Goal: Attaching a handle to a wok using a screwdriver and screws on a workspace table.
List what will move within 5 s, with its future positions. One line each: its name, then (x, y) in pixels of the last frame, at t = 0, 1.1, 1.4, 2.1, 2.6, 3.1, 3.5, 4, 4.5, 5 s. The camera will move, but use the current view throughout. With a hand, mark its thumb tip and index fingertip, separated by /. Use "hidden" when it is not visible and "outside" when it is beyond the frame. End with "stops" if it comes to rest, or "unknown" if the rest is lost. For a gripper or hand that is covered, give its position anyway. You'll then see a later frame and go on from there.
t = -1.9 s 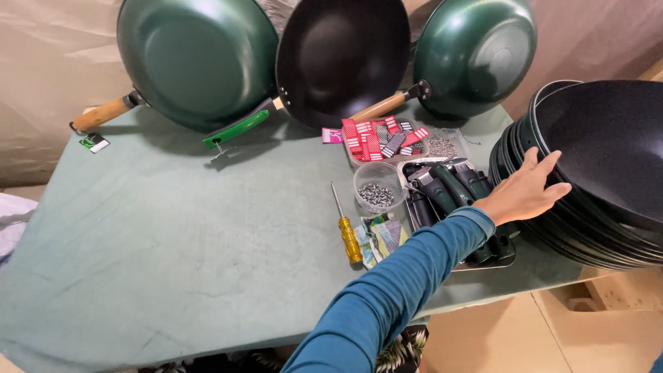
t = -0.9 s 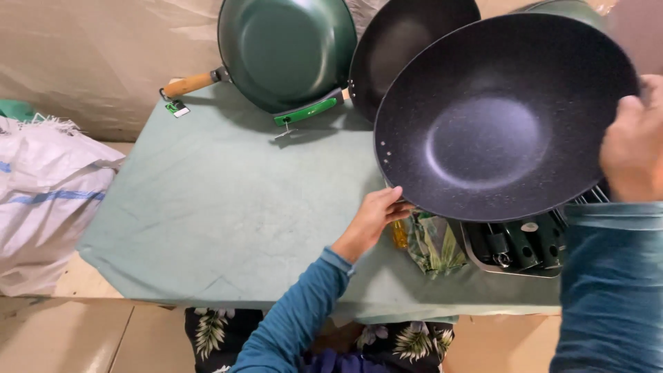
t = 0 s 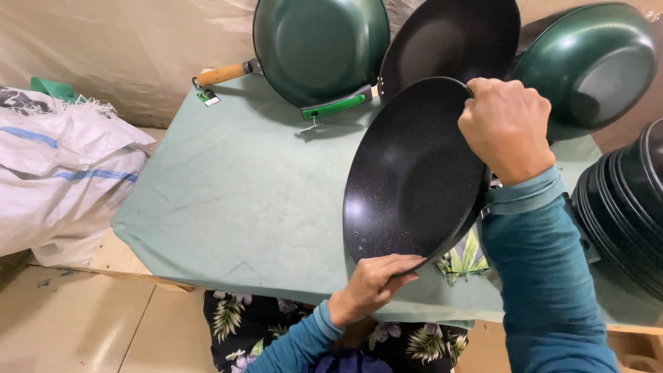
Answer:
green wok with black interior: (416, 174) (333, 191) (343, 187) (355, 182) (352, 178) (355, 175) (355, 178) (358, 177) (357, 177) (353, 173)
yellow screwdriver: (421, 228) (421, 228) (421, 228) (421, 228) (421, 228) (415, 233) (361, 259) (359, 258) (362, 257) (417, 236)
left hand: (416, 278)/(421, 260) (268, 204)/(287, 197) (276, 194)/(298, 189) (319, 227)/(328, 227) (325, 230)/(329, 239) (327, 227)/(331, 236) (331, 230)/(330, 240) (338, 238)/(339, 249) (340, 243)/(342, 248) (331, 235)/(328, 228)
right hand: (484, 104)/(479, 112) (411, 207)/(408, 195) (417, 230)/(423, 224) (407, 232)/(394, 239) (405, 243)/(399, 238) (411, 245)/(421, 233) (352, 282)/(357, 262) (348, 282)/(353, 258) (357, 277)/(353, 258) (436, 255)/(440, 245)

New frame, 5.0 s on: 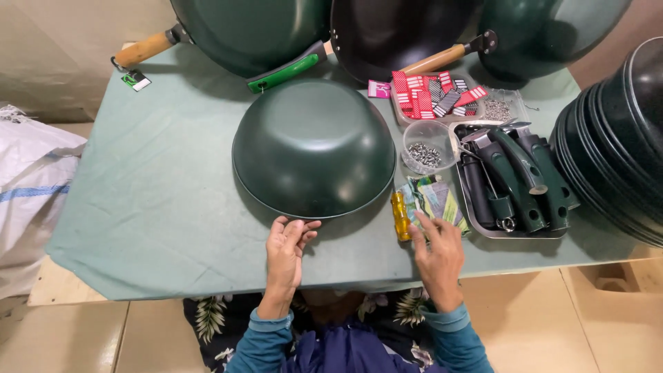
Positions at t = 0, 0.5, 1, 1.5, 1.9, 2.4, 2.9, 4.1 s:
leaf-patterned cloth: (435, 203) (432, 196) (335, 253) (336, 242) (340, 241) (364, 231) stops
dark wok handle with metal bracket: (519, 161) (519, 161) (519, 161) (519, 161) (519, 161) (519, 161) (511, 156) (441, 127)
left hand: (300, 223)/(295, 215) (304, 218)/(300, 208) (303, 221)/(300, 208) (311, 230)/(305, 216) (310, 239)/(298, 226) (381, 171)/(390, 163) (484, 161)/(493, 155) (417, 140)/(437, 131)
right hand: (413, 227)/(416, 216) (437, 211)/(444, 210) (359, 247)/(350, 241) (350, 228)/(345, 226) (351, 245)/(349, 232) (434, 178)/(431, 169) (508, 174)/(524, 158) (470, 157)/(475, 138)

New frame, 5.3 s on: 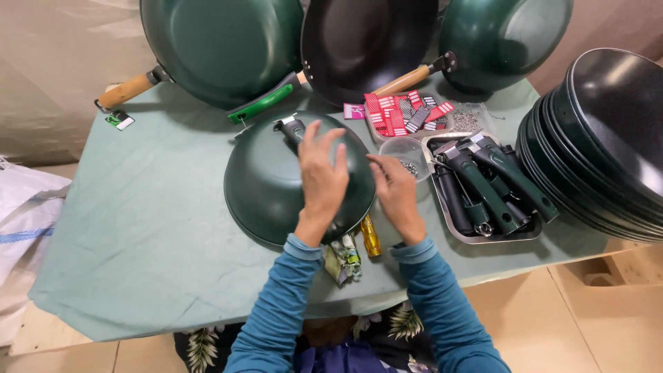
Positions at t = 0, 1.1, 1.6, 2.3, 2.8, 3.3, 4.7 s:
dark wok handle with metal bracket: (298, 138) (309, 156) stops
small metal screws and nuts: hidden hidden hidden (418, 157) (424, 145) hidden hidden
left hand: (339, 146)/(342, 130) (394, 169)/(395, 173) (395, 164)/(392, 153) (402, 155)/(403, 148) (403, 156)/(401, 145) (386, 161)/(395, 149) (294, 262)/(295, 254)
right hand: (372, 164)/(366, 155) (395, 161)/(400, 164) (403, 153)/(401, 151) (417, 152)/(418, 148) (424, 148)/(422, 141) (398, 164)/(399, 164) (305, 188)/(331, 176)

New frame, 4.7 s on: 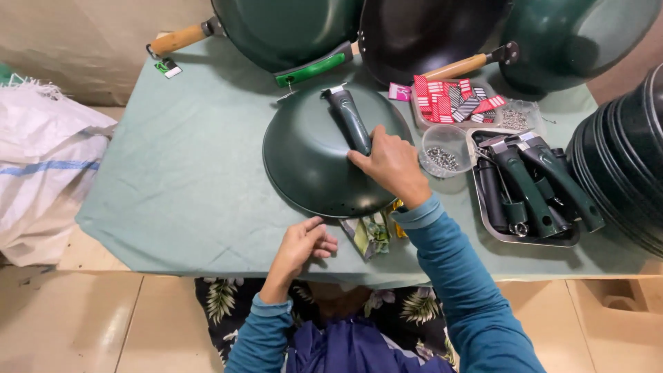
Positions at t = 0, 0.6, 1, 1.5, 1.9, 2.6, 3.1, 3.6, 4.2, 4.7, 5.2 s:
dark wok handle with metal bracket: (351, 122) (409, 201) (362, 268) (354, 273) (353, 274) (349, 274) (345, 275) (343, 277) (354, 276) (352, 279) (352, 285)
left hand: (323, 227)/(323, 221) (332, 211)/(336, 212) (333, 204)/(342, 214) (342, 211)/(345, 205) (343, 210)/(346, 206) (341, 209)/(345, 206) (340, 208)/(344, 206) (338, 207)/(340, 212) (348, 203)/(345, 196) (344, 203)/(342, 196) (342, 210)/(340, 203)
right hand: (350, 154)/(375, 146) (424, 233)/(396, 234) (371, 293)/(352, 304) (362, 297)/(343, 307) (359, 298)/(339, 308) (353, 293)/(334, 307) (352, 289)/(326, 296) (390, 255)/(381, 223) (406, 230)/(391, 225) (374, 226)/(370, 214) (356, 219)/(355, 204)

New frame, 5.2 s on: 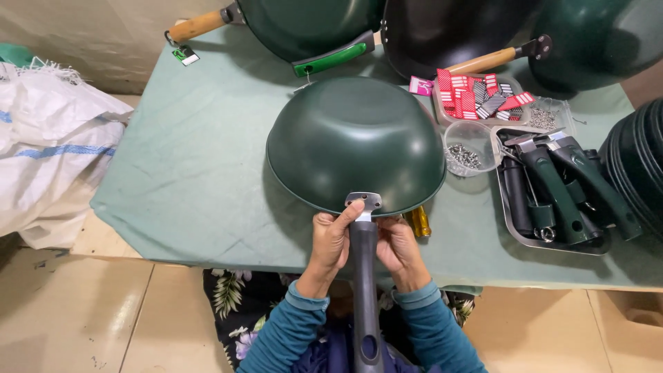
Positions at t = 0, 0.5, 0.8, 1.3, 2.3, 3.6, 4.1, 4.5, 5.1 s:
dark wok handle with metal bracket: (366, 284) (365, 286) (364, 286) (366, 284) (368, 278) (361, 269) stops
right hand: (373, 215)/(374, 200) (366, 210)/(367, 188) (363, 205)/(366, 184) (361, 203)/(364, 183) (375, 207)/(378, 188) (367, 200)/(364, 191) (361, 189)/(352, 189) (358, 191)/(350, 195) (357, 194)/(355, 191)

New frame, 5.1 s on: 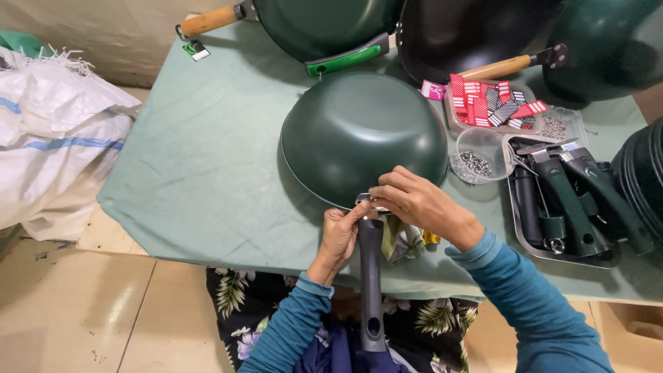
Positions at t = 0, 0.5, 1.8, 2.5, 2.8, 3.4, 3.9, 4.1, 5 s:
green wok with black interior: (365, 142) (364, 142) (363, 142) (362, 142) (362, 142) (361, 141) (361, 146) (361, 149) (379, 154)
dark wok handle with metal bracket: (371, 273) (369, 272) (369, 273) (367, 272) (366, 271) (368, 269) (365, 272) (365, 276) (379, 289)
left hand: (368, 206)/(369, 203) (368, 205)/(367, 201) (367, 204)/(367, 201) (364, 206)/(365, 202) (365, 204)/(366, 201) (362, 205)/(363, 202) (360, 210)/(362, 206) (358, 218)/(354, 211) (454, 186)/(459, 175)
right hand: (372, 199)/(370, 197) (379, 202)/(379, 197) (377, 199)/(377, 196) (374, 198)/(379, 202) (375, 199)/(373, 199) (373, 200)/(379, 204) (370, 207)/(372, 206) (367, 212)/(366, 209) (485, 160)/(483, 156)

